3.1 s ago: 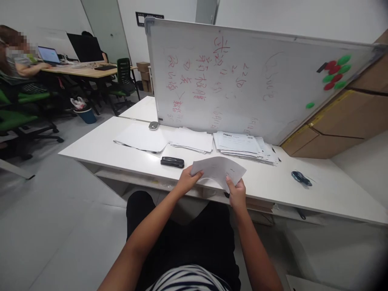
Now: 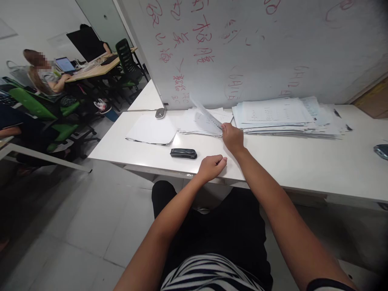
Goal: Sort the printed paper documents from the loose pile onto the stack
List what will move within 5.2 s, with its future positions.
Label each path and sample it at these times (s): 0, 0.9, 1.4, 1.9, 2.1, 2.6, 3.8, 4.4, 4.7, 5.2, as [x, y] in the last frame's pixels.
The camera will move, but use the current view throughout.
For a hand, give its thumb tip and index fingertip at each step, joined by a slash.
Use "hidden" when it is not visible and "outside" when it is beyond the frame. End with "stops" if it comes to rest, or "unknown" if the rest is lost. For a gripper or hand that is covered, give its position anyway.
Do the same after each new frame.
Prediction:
plain white paper sheets: [206, 117] [202, 120] [203, 128] [216, 126] [228, 152] [239, 155] [233, 146] [239, 151] [241, 152] [251, 167]
left hand: [226, 158]/[218, 168] [225, 159]/[216, 166] [225, 159]/[217, 167] [215, 153]/[213, 151] [215, 155]/[199, 140] [209, 152]/[210, 155] [210, 154]/[209, 151] [212, 155]/[213, 152] [212, 154]/[212, 152] [196, 159]/[192, 149]
right hand: [223, 126]/[223, 127] [218, 134]/[218, 131] [221, 131]/[222, 133] [243, 130]/[237, 127] [263, 145]/[259, 143] [270, 150]/[287, 136] [261, 144]/[296, 128] [257, 158]/[265, 151] [258, 160]/[264, 154] [268, 185]/[270, 182]

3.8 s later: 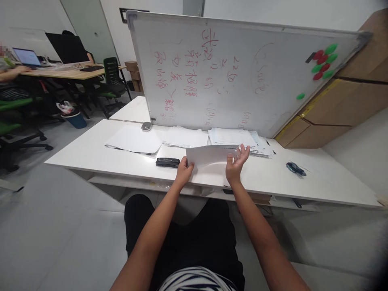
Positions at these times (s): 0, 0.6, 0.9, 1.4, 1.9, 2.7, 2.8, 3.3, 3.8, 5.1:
plain white paper sheets: [212, 156] [216, 161] [217, 161] [225, 172] [203, 181] [194, 182] [194, 182] [194, 182] [199, 186] [234, 138]
left hand: [194, 163]/[193, 160] [196, 163]/[196, 162] [195, 163]/[195, 162] [184, 165]/[181, 156] [176, 165]/[173, 160] [177, 160]/[175, 162] stops
right hand: [230, 155]/[248, 146] [227, 167]/[232, 163] [228, 168]/[232, 164] [236, 186]/[237, 185] [218, 190]/[218, 186] [209, 189]/[208, 184] [209, 189]/[208, 184] [208, 188]/[208, 183] [213, 191]/[212, 190] [247, 144]/[248, 144]

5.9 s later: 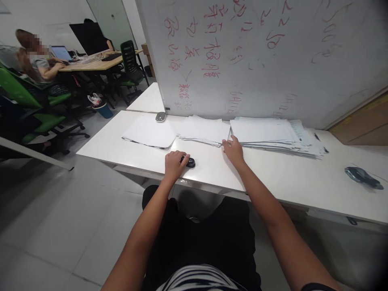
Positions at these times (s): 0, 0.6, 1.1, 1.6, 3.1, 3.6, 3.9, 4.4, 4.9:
printed PONY paper sheets: [202, 129] [205, 126] [202, 128] [202, 128] [204, 129] [204, 129] [204, 129] [188, 124] [233, 183]
left hand: [188, 156]/[187, 157] [187, 155]/[186, 157] [187, 155]/[187, 158] [187, 155]/[186, 157] [187, 155]/[186, 158] [187, 155]/[186, 158] [187, 156]/[186, 158] [186, 155]/[185, 157] [186, 166]/[189, 161]
right hand: [224, 140]/[231, 135] [224, 132]/[227, 126] [215, 139]/[212, 134] [214, 138]/[213, 135] [191, 137]/[194, 135] [190, 139]/[194, 138] [191, 138]/[193, 139] [206, 127]/[204, 128] [262, 200]/[257, 198]

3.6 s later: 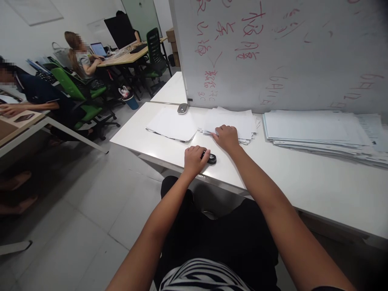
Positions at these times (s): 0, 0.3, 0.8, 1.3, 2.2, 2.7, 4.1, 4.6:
printed PONY paper sheets: [229, 123] [230, 123] [213, 116] [260, 188] [256, 206] [255, 205] [264, 181] [236, 184]
left hand: [208, 151]/[207, 153] [208, 151]/[206, 153] [207, 151]/[206, 152] [208, 163]/[210, 157] [227, 200]/[223, 203] [224, 202]/[224, 205] [210, 163]/[212, 157] [206, 158]/[205, 151]
right hand: [213, 133]/[217, 132] [214, 132]/[216, 133] [235, 120]/[231, 121] [299, 214]/[292, 210] [289, 222]/[285, 215] [280, 213]/[281, 205] [289, 204]/[287, 194] [262, 199]/[260, 187]

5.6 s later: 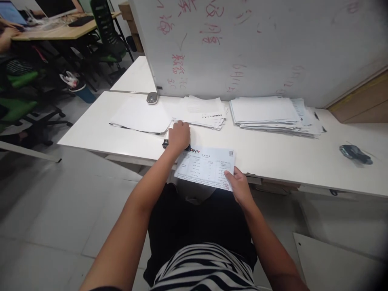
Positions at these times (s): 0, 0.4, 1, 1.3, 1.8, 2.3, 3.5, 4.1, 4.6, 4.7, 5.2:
printed PONY paper sheets: [206, 167] [206, 166] [222, 164] [247, 161] [264, 108] [267, 110] stops
printed PONY paper sheets: [202, 112] [202, 112] [202, 112] [202, 112] [202, 112] [202, 112] [200, 106] [222, 133] [230, 154] [230, 157] [233, 157]
left hand: [189, 128]/[188, 129] [192, 130]/[190, 131] [186, 138]/[184, 141] [187, 138]/[181, 145] [190, 137]/[181, 145] [190, 136]/[181, 143] [190, 135]/[181, 145] [189, 136]/[183, 135] [204, 148]/[202, 137] [206, 145]/[205, 141] [212, 147]/[210, 149]
right hand: [225, 171]/[223, 165] [225, 171]/[223, 165] [245, 168]/[242, 166] [273, 172]/[269, 166] [288, 110]/[288, 109] [210, 120]/[211, 112] [218, 116]/[215, 113] [255, 129]/[245, 123] [257, 142]/[246, 136] [255, 143]/[244, 137] [257, 145]/[248, 137]

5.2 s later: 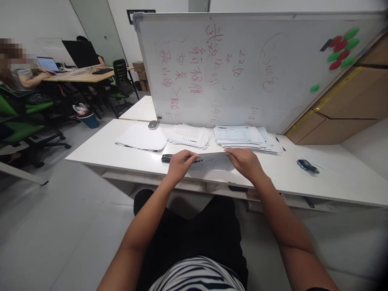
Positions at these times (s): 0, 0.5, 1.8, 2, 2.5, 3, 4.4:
printed PONY paper sheets: [210, 161] [216, 158] [211, 160] [214, 159] [211, 163] [206, 177] [197, 176]
left hand: [197, 156]/[197, 158] [197, 153]/[196, 155] [195, 164]/[192, 160] [195, 162]/[192, 158] [191, 163]/[187, 155] [181, 156]/[177, 158] [180, 156]/[178, 158]
right hand: [229, 155]/[224, 151] [229, 159]/[242, 142] [226, 164]/[230, 160] [227, 162]/[230, 158] [226, 168]/[227, 164] [223, 181]/[222, 177] [213, 180]/[213, 175]

